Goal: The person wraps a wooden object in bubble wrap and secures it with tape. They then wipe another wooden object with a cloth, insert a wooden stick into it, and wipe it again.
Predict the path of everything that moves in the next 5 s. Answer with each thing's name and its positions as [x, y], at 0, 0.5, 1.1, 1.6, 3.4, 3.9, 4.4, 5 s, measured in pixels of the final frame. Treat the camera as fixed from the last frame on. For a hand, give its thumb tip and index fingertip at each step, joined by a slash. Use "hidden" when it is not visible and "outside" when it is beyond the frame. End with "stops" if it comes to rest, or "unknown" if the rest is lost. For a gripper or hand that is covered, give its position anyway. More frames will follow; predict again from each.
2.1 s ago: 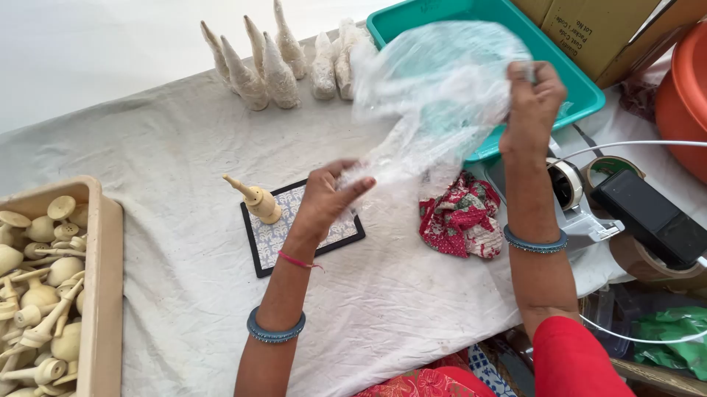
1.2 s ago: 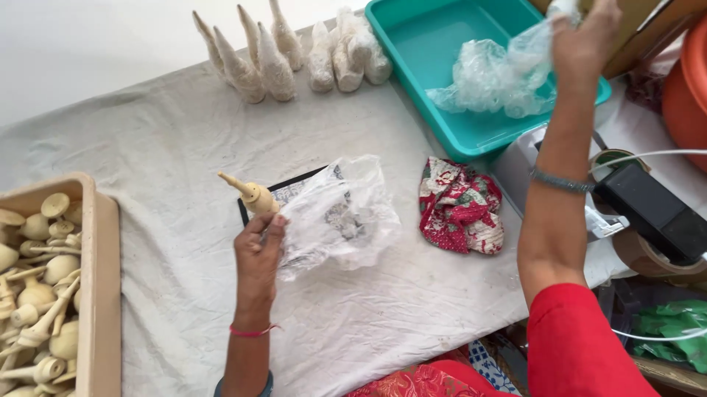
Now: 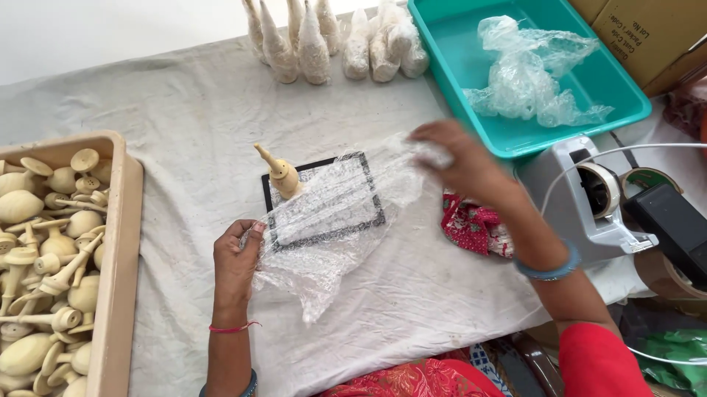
clear bubble wrap sheet: [337, 215] [331, 222] [320, 217] [301, 226] [304, 226] [301, 226] [305, 227] [330, 233]
left hand: [262, 225]/[265, 226] [280, 262]/[249, 226] [215, 245]/[205, 229] [179, 241]/[161, 233] unknown
right hand: [413, 167]/[408, 140] [403, 126]/[406, 126] [401, 140]/[401, 130] [366, 235]/[352, 173] [364, 225]/[356, 177] [359, 224]/[352, 177] [364, 225]/[356, 178] [342, 188]/[340, 161]

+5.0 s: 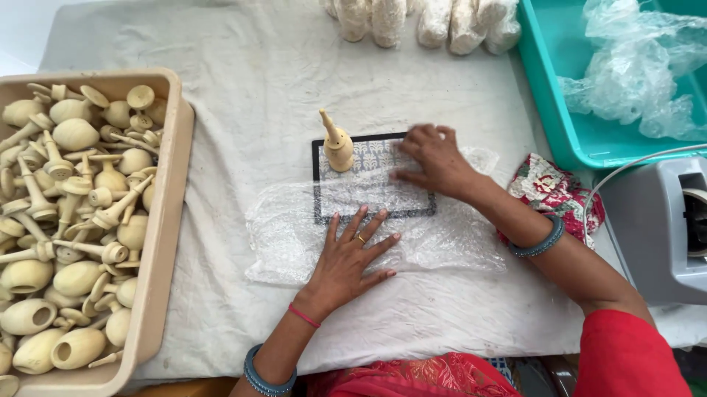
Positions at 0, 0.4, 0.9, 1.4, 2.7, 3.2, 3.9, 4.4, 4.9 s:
clear bubble wrap sheet: [370, 221] [376, 207] [375, 197] [371, 182] [372, 188] [344, 170] [344, 168] [344, 166] [339, 168]
turned wooden piece with spout: [337, 148] [337, 148] [369, 76] [402, 137] [380, 146] [414, 106] [404, 139] [405, 152] [406, 151]
left hand: [394, 272]/[397, 236] [392, 274]/[395, 233] [385, 249]/[387, 211] [387, 206]/[372, 158] [276, 130]/[271, 128] [313, 141]/[304, 112] [385, 195]/[359, 148] [403, 174]/[402, 137] [407, 167]/[410, 140]
right hand: [390, 174]/[392, 142] [414, 140]/[413, 123] [354, 96]/[365, 71] [395, 159]/[399, 119] [376, 166]/[379, 129] [402, 124]/[413, 92] [399, 159]/[399, 127] [407, 170]/[402, 131] [445, 127]/[452, 116]

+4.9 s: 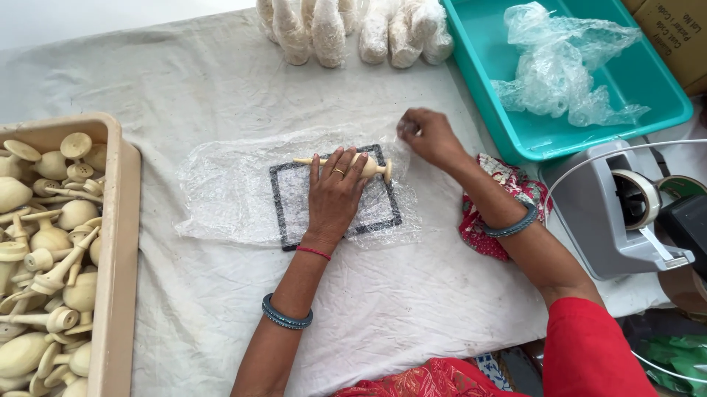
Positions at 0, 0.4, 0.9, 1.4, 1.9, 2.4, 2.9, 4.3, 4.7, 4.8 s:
clear bubble wrap sheet: [298, 190] [296, 187] [296, 187] [293, 185] [288, 190] [289, 195] [288, 200] [312, 191] stops
turned wooden piece with spout: [360, 167] [360, 166] [355, 168] [356, 167] [353, 167] [334, 171] [328, 171] [351, 141] [403, 104] [406, 108]
left hand: [365, 181]/[365, 154] [367, 180]/[364, 154] [361, 183]/[361, 149] [362, 179]/[354, 141] [343, 179]/[355, 157] [348, 182]/[348, 167] [342, 188]/[344, 182] [219, 193]/[162, 190] [203, 190]/[189, 189] [194, 189]/[192, 183]
right hand: [397, 136]/[402, 125] [396, 134]/[393, 128] [405, 130]/[401, 126] [388, 159]/[382, 149] [384, 204]/[380, 191] [335, 149]/[334, 129] [349, 176]/[342, 166] [351, 154]/[348, 127] [401, 114]/[412, 104] [412, 118]/[417, 102]

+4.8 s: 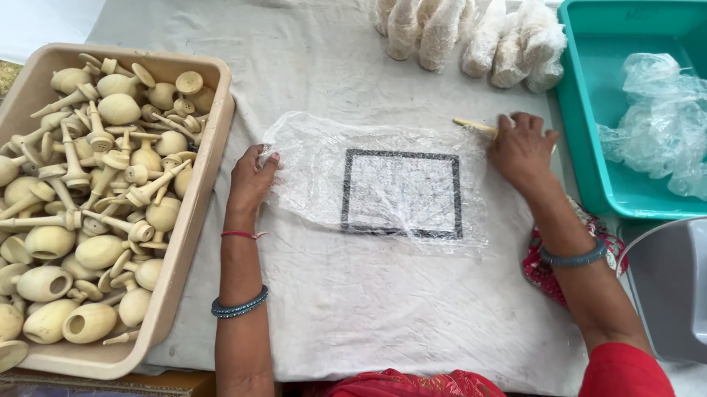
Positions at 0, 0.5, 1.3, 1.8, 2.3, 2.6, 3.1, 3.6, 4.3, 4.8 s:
clear bubble wrap sheet: [378, 183] [372, 178] [424, 183] [424, 180] [420, 181] [420, 180] [422, 181] [421, 176] [414, 186] [411, 185]
turned wooden piece with spout: [497, 133] [519, 141] stops
left hand: [277, 155]/[275, 148] [266, 159]/[263, 159] [395, 215]/[375, 166] [385, 213]/[364, 171] [382, 223]/[352, 179] [334, 267]/[324, 266] [349, 227]/[349, 210] [340, 220]/[337, 226] [373, 170]/[365, 138] [368, 172]/[363, 147]
right hand: [496, 144]/[505, 131] [329, 213]/[327, 165] [392, 146]/[382, 129] [391, 137]/[392, 121] [376, 207]/[374, 146] [378, 213]/[374, 146] [378, 211]/[374, 146] [376, 209]/[372, 145] [398, 218]/[387, 159] [378, 228]/[382, 172]

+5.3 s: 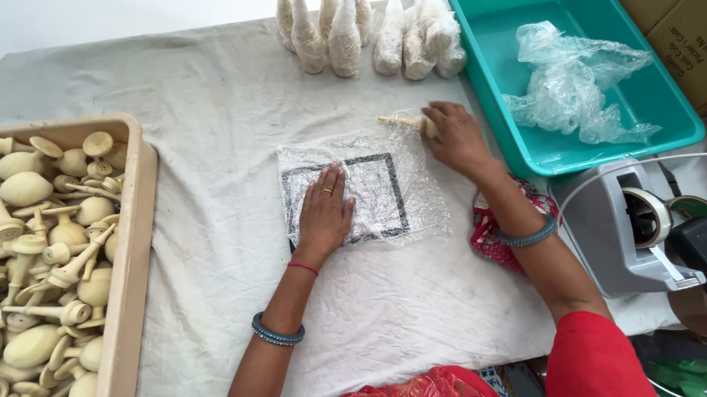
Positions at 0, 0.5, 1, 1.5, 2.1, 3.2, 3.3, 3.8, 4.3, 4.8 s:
turned wooden piece with spout: [431, 127] [391, 150] [370, 163] [376, 165] stops
left hand: [352, 199]/[341, 169] [353, 197]/[342, 167] [355, 199]/[338, 170] [353, 200]/[349, 167] [353, 199]/[359, 163] [347, 197]/[360, 163] [348, 197]/[362, 163] [356, 191]/[347, 156] [359, 185]/[352, 166] [362, 184]/[355, 160]
right hand: [429, 131]/[421, 111] [391, 172]/[383, 140] [375, 179]/[362, 149] [418, 165]/[415, 144] [400, 177]/[398, 161] [389, 130]/[393, 126] [386, 145]/[385, 141] [385, 184]/[385, 152] [392, 183]/[376, 152] [382, 189]/[376, 155]

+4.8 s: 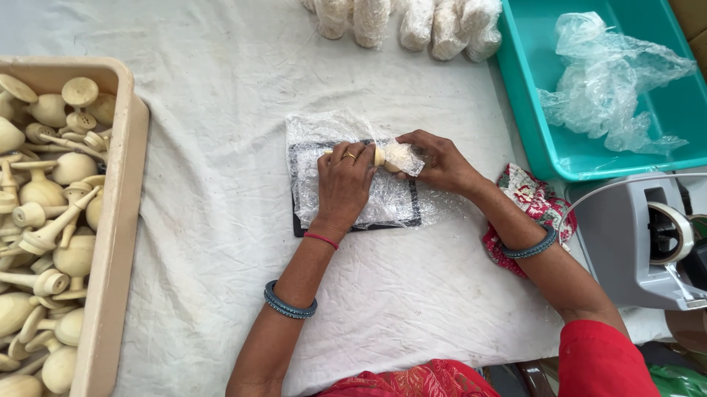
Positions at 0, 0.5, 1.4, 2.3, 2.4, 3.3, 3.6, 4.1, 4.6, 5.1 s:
clear bubble wrap sheet: [376, 180] [373, 184] [378, 178] [374, 177] [375, 177] [372, 186] [374, 192] [377, 184] [370, 172] [365, 168]
turned wooden piece with spout: [391, 157] [390, 159] [394, 159] [390, 155] [390, 153] [394, 151] [390, 156] [390, 155] [386, 158] [369, 147]
left hand: [377, 172]/[373, 145] [375, 171]/[373, 148] [391, 184]/[382, 147] [385, 175]/[368, 146] [384, 173]/[367, 145] [344, 134]/[355, 135] [345, 173]/[351, 177] [348, 163]/[343, 146] [384, 206]/[379, 188] [385, 205]/[380, 187]
right hand: [398, 179]/[395, 142] [400, 177]/[391, 144] [412, 133]/[408, 128] [406, 176]/[407, 169] [400, 166]/[408, 150] [390, 167]/[394, 137] [389, 175]/[388, 135] [416, 139]/[411, 122] [382, 178]/[372, 141] [361, 159]/[356, 134]

